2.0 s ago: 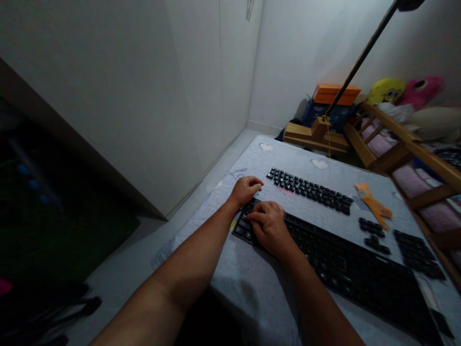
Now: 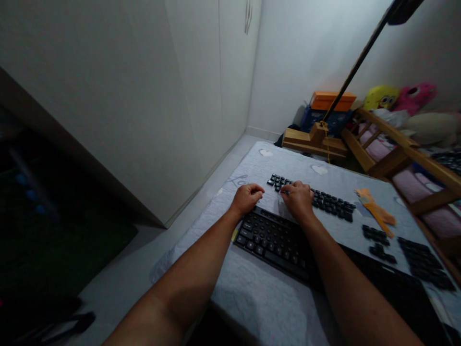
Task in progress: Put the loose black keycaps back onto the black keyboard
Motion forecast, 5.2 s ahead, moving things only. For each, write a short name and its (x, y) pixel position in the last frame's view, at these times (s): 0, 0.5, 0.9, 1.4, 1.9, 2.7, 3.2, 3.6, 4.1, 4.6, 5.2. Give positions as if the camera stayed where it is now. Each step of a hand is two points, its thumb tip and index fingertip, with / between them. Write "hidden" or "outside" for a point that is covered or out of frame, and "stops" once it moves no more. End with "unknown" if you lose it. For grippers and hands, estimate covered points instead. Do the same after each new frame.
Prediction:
small black keycap: (277, 189) (277, 189) (277, 189) (275, 191) (263, 229) (257, 228) (256, 228) (256, 228) hidden hidden hidden
right hand: (284, 193)/(281, 191) (281, 187)/(280, 186) (279, 191)/(278, 188) (276, 192)/(277, 190) (264, 232)/(263, 229) (259, 231)/(257, 229) (258, 228)/(257, 228) stops

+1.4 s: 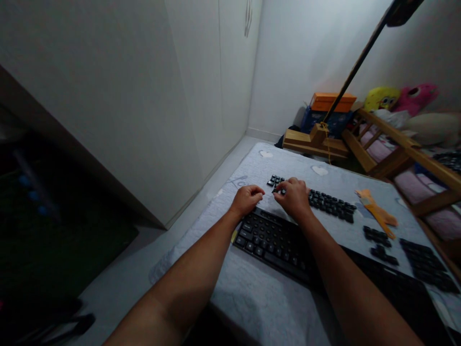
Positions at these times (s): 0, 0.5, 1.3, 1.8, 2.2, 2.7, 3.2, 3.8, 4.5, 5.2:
small black keycap: (274, 192) (262, 230) (257, 229) (256, 230) (256, 229) hidden hidden hidden hidden hidden
right hand: (276, 193)/(277, 191) (264, 233)/(262, 230) (259, 232)/(256, 230) (258, 229)/(257, 230) (256, 228)/(256, 229) (257, 227)/(256, 229) stops

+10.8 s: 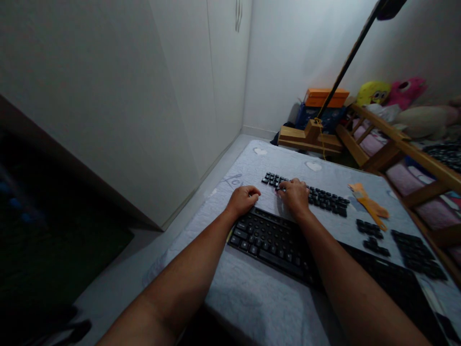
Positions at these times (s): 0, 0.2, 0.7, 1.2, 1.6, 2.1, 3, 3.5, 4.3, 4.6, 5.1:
small black keycap: (277, 188) (277, 188) (276, 189) (271, 193) (260, 232) (257, 233) (257, 234) (257, 231) (256, 231) (256, 231) hidden
right hand: (279, 190)/(279, 187) (278, 190)/(278, 188) (277, 190)/(274, 191) (272, 195)/(269, 192) (264, 236)/(258, 230) (260, 235)/(256, 238) (260, 234)/(257, 237) (260, 232)/(258, 233) stops

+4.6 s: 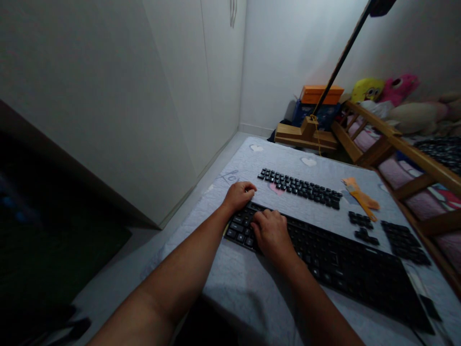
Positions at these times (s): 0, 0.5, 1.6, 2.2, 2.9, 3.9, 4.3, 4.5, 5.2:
right hand: (254, 223)/(253, 224) (254, 223)/(253, 227) (254, 220)/(252, 222) (253, 221)/(251, 222) (251, 220)/(251, 222) (253, 221)/(250, 222) (254, 221)/(251, 222) (254, 221)/(251, 222) (283, 196)/(281, 193)

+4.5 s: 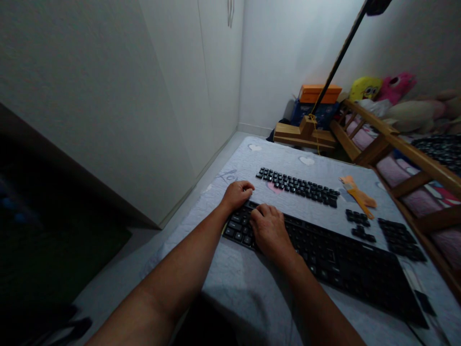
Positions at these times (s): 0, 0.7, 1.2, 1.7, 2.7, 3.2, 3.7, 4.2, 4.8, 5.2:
small black keycap: (277, 185) (277, 185) (277, 184) (277, 184) (260, 228) (258, 227) stops
right hand: (252, 220)/(250, 220) (282, 194)/(279, 192) (278, 187)/(278, 183) (276, 187)/(277, 185) (263, 230)/(260, 231) (260, 230)/(258, 232) (260, 229)/(257, 229) stops

